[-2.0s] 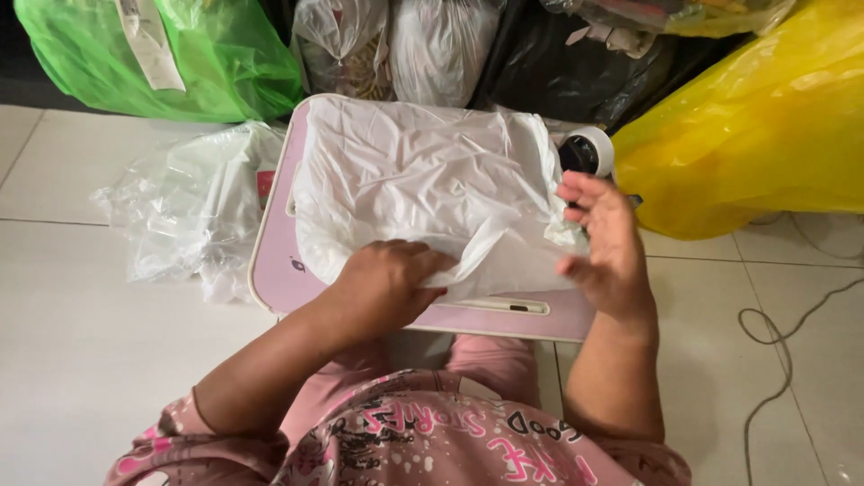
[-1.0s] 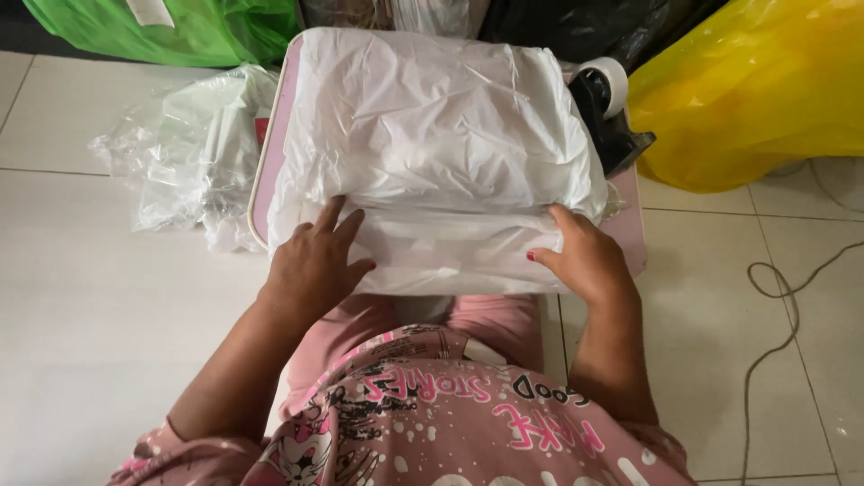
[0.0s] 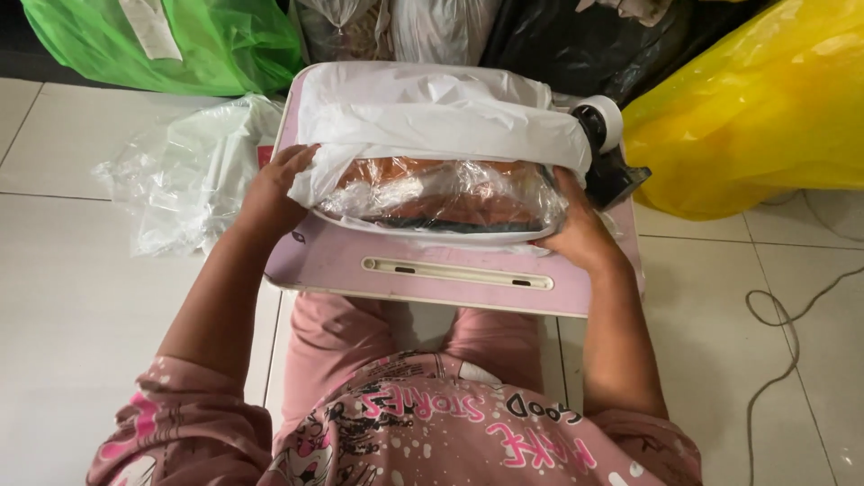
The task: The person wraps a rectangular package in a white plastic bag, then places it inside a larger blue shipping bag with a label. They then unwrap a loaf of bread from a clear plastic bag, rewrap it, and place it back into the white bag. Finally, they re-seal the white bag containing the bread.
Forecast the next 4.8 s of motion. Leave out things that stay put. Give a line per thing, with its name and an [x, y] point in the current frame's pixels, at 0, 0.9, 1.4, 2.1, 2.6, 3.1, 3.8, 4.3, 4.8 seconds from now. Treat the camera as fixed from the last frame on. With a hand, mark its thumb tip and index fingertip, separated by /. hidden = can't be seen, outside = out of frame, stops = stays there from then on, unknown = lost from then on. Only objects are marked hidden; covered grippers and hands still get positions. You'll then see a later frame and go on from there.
white plastic bag: [439, 124] [441, 127] [435, 82] [436, 97] [422, 93] stops
orange-brown package in clear plastic: [439, 193] [437, 215] [430, 180] [433, 202] [426, 201] [418, 185] stops
left hand: [308, 203]/[315, 149] [310, 178]/[309, 153] [324, 112]/[311, 105] [331, 107]/[321, 105] [321, 224]/[321, 208] [364, 240]/[345, 218] [370, 250]/[349, 232] [374, 256]/[358, 247] [388, 277]/[348, 235]
right hand: [529, 242]/[556, 164] [565, 220]/[558, 191] [545, 123]/[566, 127] [545, 127]/[554, 131] [497, 221]/[505, 173] [389, 218]/[381, 208] [393, 225]/[378, 205] [379, 225]/[368, 230] [389, 265]/[380, 260]

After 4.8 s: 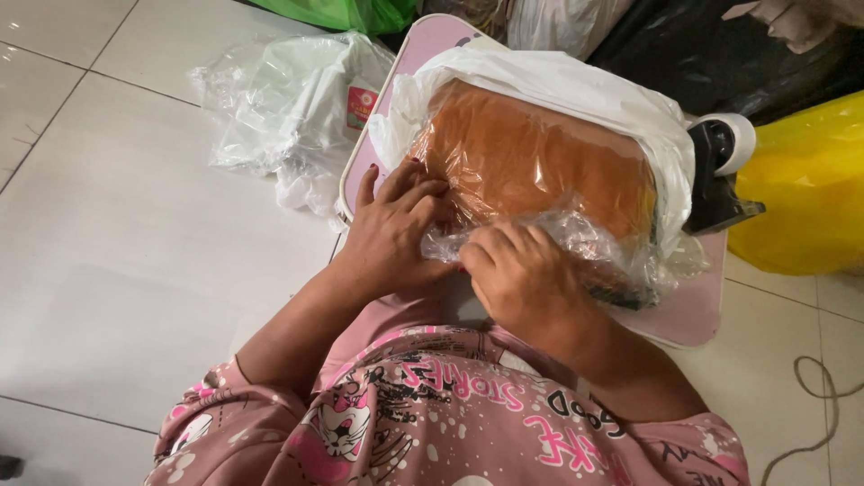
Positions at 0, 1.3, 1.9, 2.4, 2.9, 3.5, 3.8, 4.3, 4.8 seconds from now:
orange-brown package in clear plastic: [533, 178] [529, 185] [529, 182] [531, 176] [512, 178] [527, 174] [526, 176] [521, 171] [513, 172]
left hand: [472, 267]/[440, 215] [515, 203]/[544, 164] [513, 201]/[542, 162] [536, 296]/[556, 267] [531, 285]/[531, 281] [564, 305]/[565, 211] [542, 245]/[554, 229] [602, 237]/[615, 195] [630, 228]/[618, 233]
right hand: [477, 256]/[469, 249] [560, 199]/[551, 193] [598, 251]/[602, 256] [616, 299]/[602, 290] [618, 237]/[601, 224] [656, 283]/[658, 274] [671, 249]/[675, 234] [649, 237]/[659, 231] [675, 267]/[691, 213]

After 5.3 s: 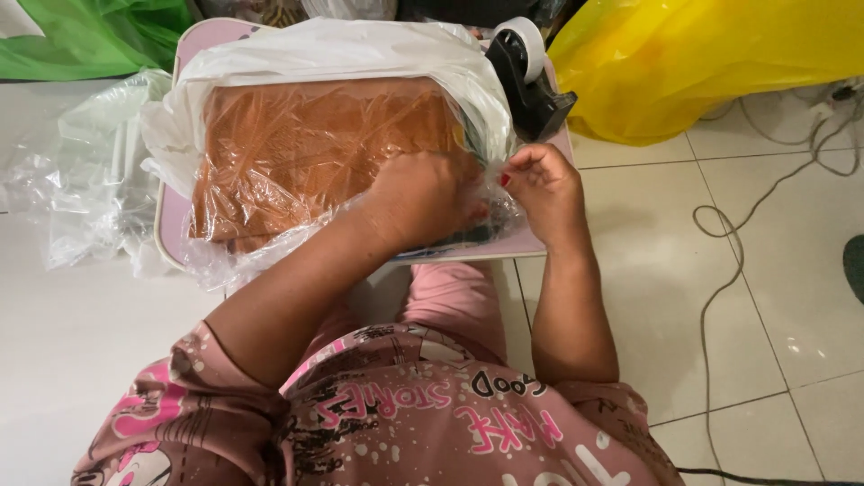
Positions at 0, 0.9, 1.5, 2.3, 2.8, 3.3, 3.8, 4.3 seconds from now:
orange-brown package in clear plastic: [335, 165] [328, 163] [330, 166] [323, 167] [327, 166] [329, 171] [335, 167] [327, 181]
left hand: [475, 203]/[468, 188] [471, 180]/[463, 175] [470, 152]/[459, 157] [455, 179]/[443, 163] [450, 205]/[442, 163] [450, 203]/[441, 166] [451, 197]/[446, 156] [258, 330]/[218, 250]
right hand: [504, 176]/[514, 160] [499, 192]/[505, 174] [483, 212]/[480, 161] [450, 142]/[451, 143] [439, 131]/[459, 134] [454, 130]/[470, 131] [460, 130]/[476, 131] [473, 168]/[477, 151]

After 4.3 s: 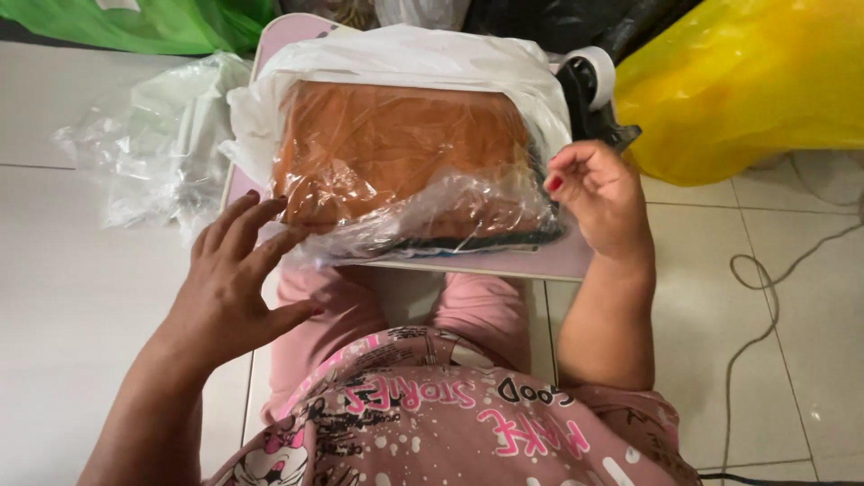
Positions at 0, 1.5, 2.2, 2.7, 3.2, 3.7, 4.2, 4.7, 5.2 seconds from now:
orange-brown package in clear plastic: [412, 170] [419, 163] [423, 161] [396, 158] [394, 160] [402, 159] [394, 161] [393, 154] [390, 155]
left hand: [322, 297]/[306, 216] [448, 195]/[433, 156] [436, 208]/[425, 142] [308, 255]/[274, 177] [312, 218]/[309, 215] [305, 223]/[285, 162] [309, 213]/[309, 216] [353, 258]/[300, 215] [301, 208]/[294, 180]
right hand: [550, 181]/[556, 165] [457, 155]/[461, 148] [455, 143]/[468, 132] [377, 201]/[378, 185] [338, 231]/[334, 197] [356, 223]/[361, 210] [356, 225]/[332, 196] [349, 228]/[355, 212] [368, 198]/[353, 194]

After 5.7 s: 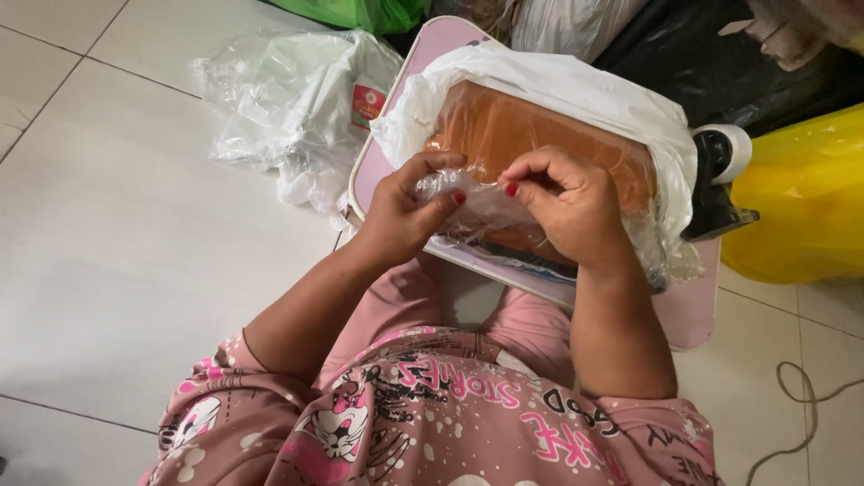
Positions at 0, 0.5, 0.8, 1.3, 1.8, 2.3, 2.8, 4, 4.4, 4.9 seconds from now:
left hand: [466, 201]/[458, 170] [459, 184]/[455, 178] [453, 189]/[449, 184] [462, 252]/[464, 212] [458, 244]/[455, 256] [475, 243]/[483, 226] [461, 210]/[465, 217] [431, 156]/[442, 181] [440, 208]/[404, 137] [448, 189]/[450, 147]
right hand: [504, 184]/[507, 177] [492, 200]/[492, 184] [480, 213]/[486, 190] [504, 232]/[507, 249] [496, 248]/[503, 242] [498, 233]/[505, 251] [503, 225]/[515, 217] [472, 212]/[468, 196] [471, 207]/[471, 168] [475, 218]/[467, 170]

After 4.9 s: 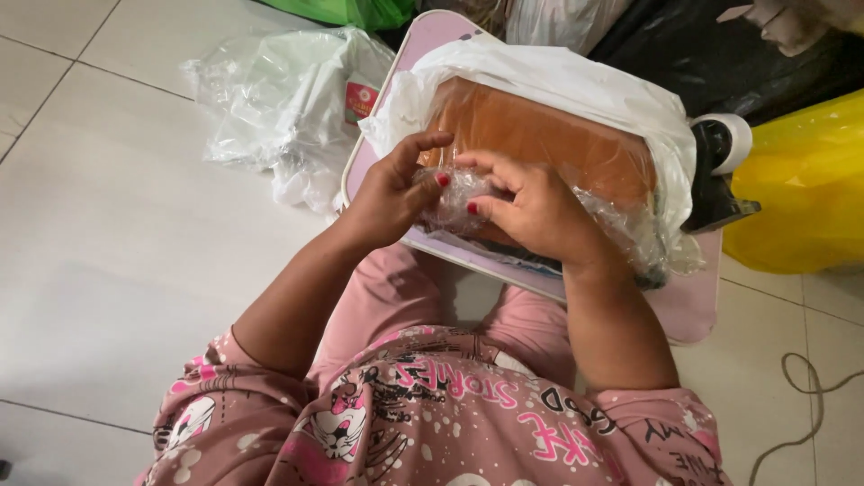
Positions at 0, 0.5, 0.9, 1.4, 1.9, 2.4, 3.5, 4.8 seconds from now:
orange-brown package in clear plastic: [529, 175] [531, 176] [540, 173] [544, 178] [550, 179] [548, 180] [539, 179] [540, 182]
left hand: [447, 182]/[448, 139] [446, 191]/[453, 186] [476, 225]/[477, 178] [481, 233]/[479, 226] [464, 213]/[448, 198] [469, 212]/[470, 178] [451, 188]/[452, 185] [452, 147]/[446, 114]
right hand: [475, 212]/[466, 163] [505, 188]/[506, 151] [498, 214]/[496, 201] [488, 241]/[490, 208] [504, 218]/[515, 197] [508, 175]/[510, 176] [506, 164]/[509, 175] [469, 228]/[480, 182]

